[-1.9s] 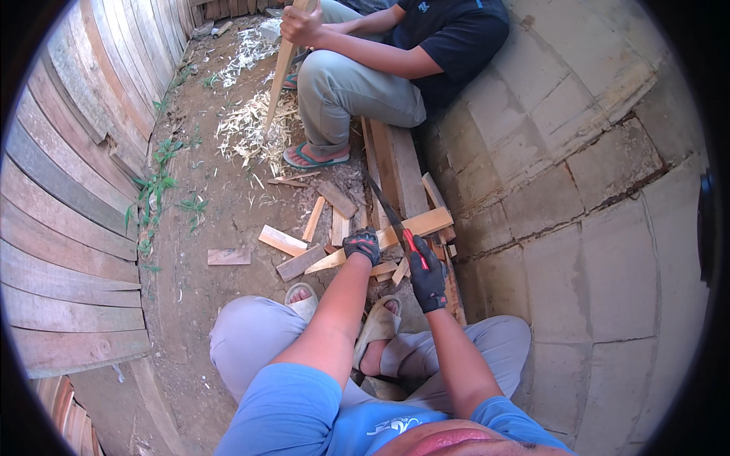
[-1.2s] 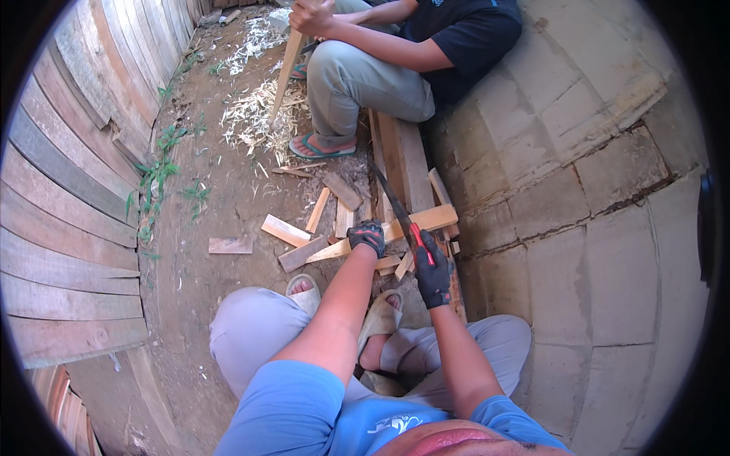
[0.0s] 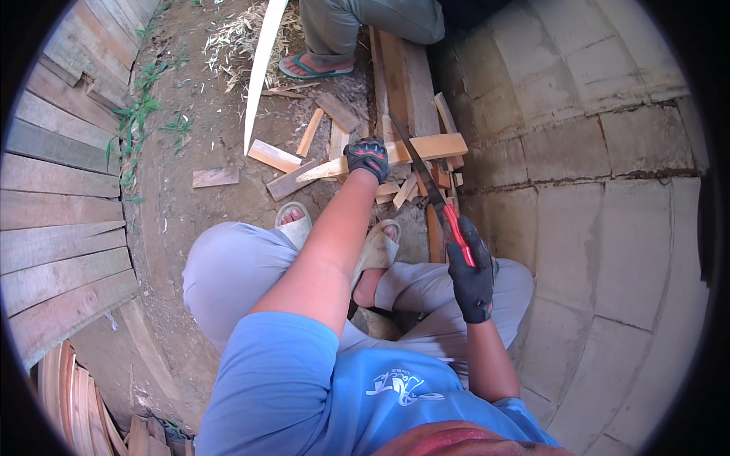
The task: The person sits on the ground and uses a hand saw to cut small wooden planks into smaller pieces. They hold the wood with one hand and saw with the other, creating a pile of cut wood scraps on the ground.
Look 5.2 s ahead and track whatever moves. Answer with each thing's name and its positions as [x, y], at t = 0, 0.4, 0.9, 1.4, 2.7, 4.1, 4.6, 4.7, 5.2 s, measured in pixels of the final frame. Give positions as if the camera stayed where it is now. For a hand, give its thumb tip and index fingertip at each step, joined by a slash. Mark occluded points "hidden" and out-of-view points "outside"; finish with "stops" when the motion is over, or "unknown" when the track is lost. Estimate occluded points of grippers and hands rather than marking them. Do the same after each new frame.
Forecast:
hand saw with red handle: [436, 196] [444, 201] [434, 180] [435, 162] [435, 163] [444, 199] [412, 140] [420, 156] [436, 193]
right hand: [454, 245]/[462, 219] [463, 248]/[475, 221] [457, 220]/[463, 200] [464, 188]/[465, 170] [460, 190]/[462, 174] [466, 243]/[473, 221] [427, 166]/[433, 151] [432, 186]/[438, 168] [457, 239]/[463, 217]

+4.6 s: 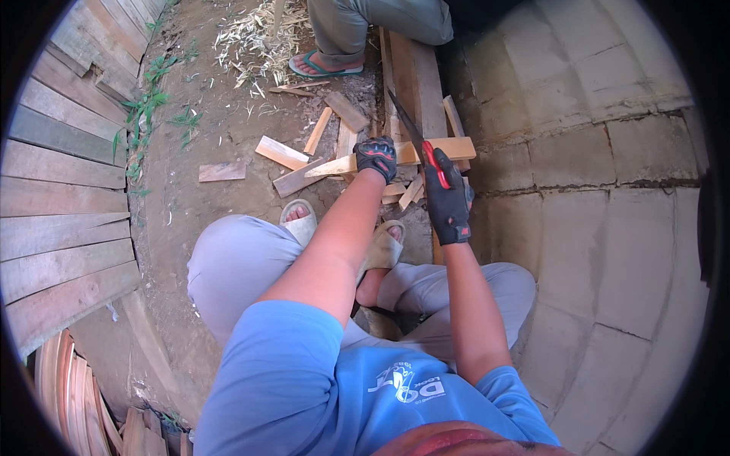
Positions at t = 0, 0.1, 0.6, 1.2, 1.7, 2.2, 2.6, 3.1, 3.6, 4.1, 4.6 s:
hand saw with red handle: [420, 142] [428, 158] [442, 196] [424, 153] [441, 188] [421, 135] [455, 224] [416, 130] [453, 221] [430, 152] [434, 162]
left hand: [386, 155]/[383, 146] [388, 156]/[385, 147] [386, 152]/[384, 145] [389, 154]/[385, 146] [388, 155]/[386, 147] [395, 155]/[391, 147] [394, 156]/[390, 149] [396, 156]/[393, 149] stops
right hand: [434, 168]/[441, 154] [439, 188]/[445, 171] [462, 242]/[468, 220] [438, 181]/[443, 165] [462, 229]/[470, 207] [430, 163]/[437, 147] [471, 278]/[480, 257] [425, 152]/[431, 136] [463, 271]/[472, 252] [449, 179]/[455, 161] [448, 191]/[456, 175]

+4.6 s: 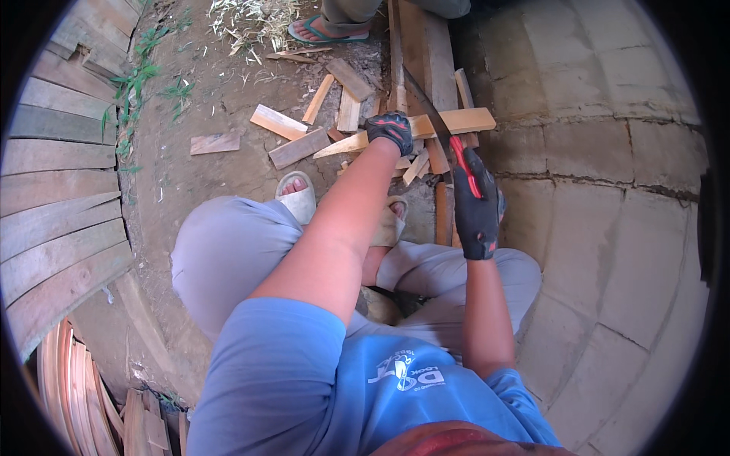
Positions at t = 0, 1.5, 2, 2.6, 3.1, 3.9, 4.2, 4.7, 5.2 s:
hand saw with red handle: [446, 139] [473, 226] [458, 134] [473, 181] [457, 153] [432, 105] [458, 187] [451, 150] [439, 124]
left hand: [404, 135]/[398, 123] [395, 134]/[389, 122] stops
right hand: [460, 172]/[469, 154] [474, 276]/[486, 253] [467, 175]/[474, 158] [483, 229]/[490, 208] [471, 197]/[475, 176] [442, 135]/[447, 119] [469, 242]/[476, 222] [466, 192]/[473, 172] [454, 164]/[461, 145]

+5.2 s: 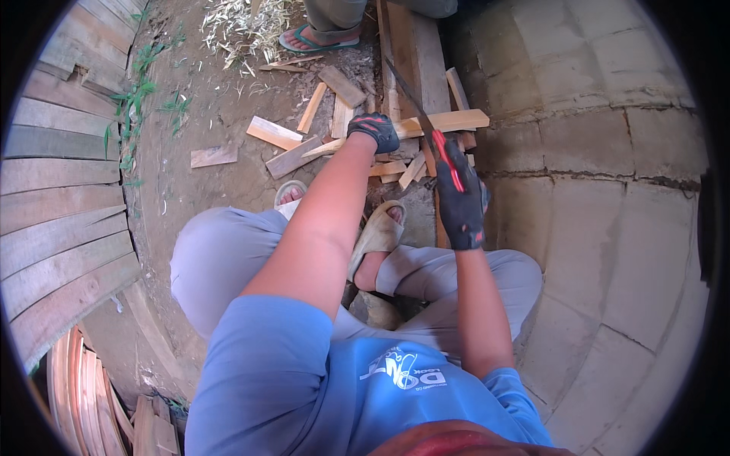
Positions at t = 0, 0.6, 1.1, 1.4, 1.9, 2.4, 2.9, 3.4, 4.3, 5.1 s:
hand saw with red handle: [427, 125] [438, 152] [430, 136] [465, 223] [433, 109] [433, 131] [456, 183] [433, 144] [452, 184] [410, 93]
left hand: [388, 138]/[382, 131] [390, 139]/[384, 133] [389, 138]/[383, 132] [391, 139]/[385, 134] [395, 142]/[394, 146] [402, 135]/[396, 125] [406, 133]/[398, 129] [405, 133]/[400, 128] [404, 131]/[400, 128] [410, 134]/[405, 132]
right hand: [444, 166]/[450, 146] [457, 199]/[464, 178] [447, 178]/[454, 158] [478, 287]/[489, 264] [463, 137]/[468, 122] [453, 168]/[460, 150] [474, 232]/[483, 208] [448, 182]/[453, 161] [472, 233]/[479, 211] [426, 115]/[431, 102]

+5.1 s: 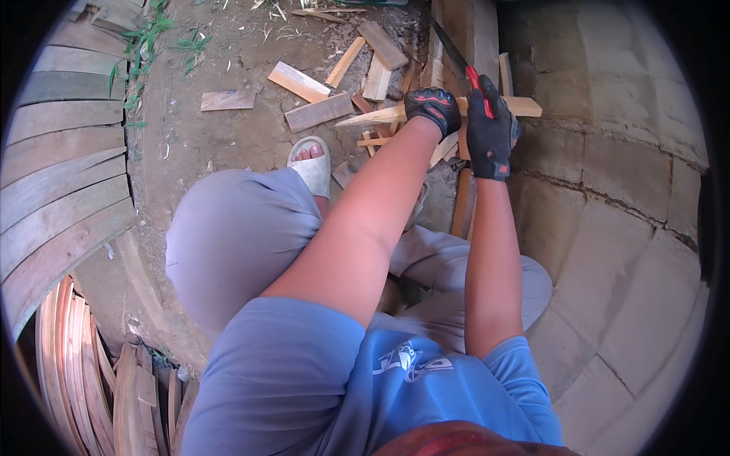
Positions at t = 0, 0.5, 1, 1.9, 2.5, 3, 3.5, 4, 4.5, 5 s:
hand saw with red handle: [464, 68] [490, 155] [488, 128] [568, 150] [543, 139] [553, 139] [545, 145] [547, 144] [551, 147] [559, 152]
pointed wooden stake: [443, 108] [442, 104] [445, 103] [453, 102] [372, 111] [419, 71] [430, 91] [431, 79] [429, 94] [430, 102]
left hand: [451, 111]/[444, 108] [447, 106]/[437, 100] [446, 110]/[436, 104] [496, 133]/[501, 119] [384, 129]/[373, 105] [426, 86]/[428, 62] [452, 98]/[457, 76] [437, 79]/[447, 55] [435, 95]/[441, 84] [429, 106]/[434, 91]
right hand: [478, 96]/[484, 84] [499, 208]/[507, 187] [501, 181]/[507, 161] [580, 195]/[574, 171] [574, 173]/[564, 154] [579, 173]/[572, 156] [577, 178]/[568, 159] [577, 179]/[570, 159] [580, 183]/[573, 161] [583, 185]/[578, 165]

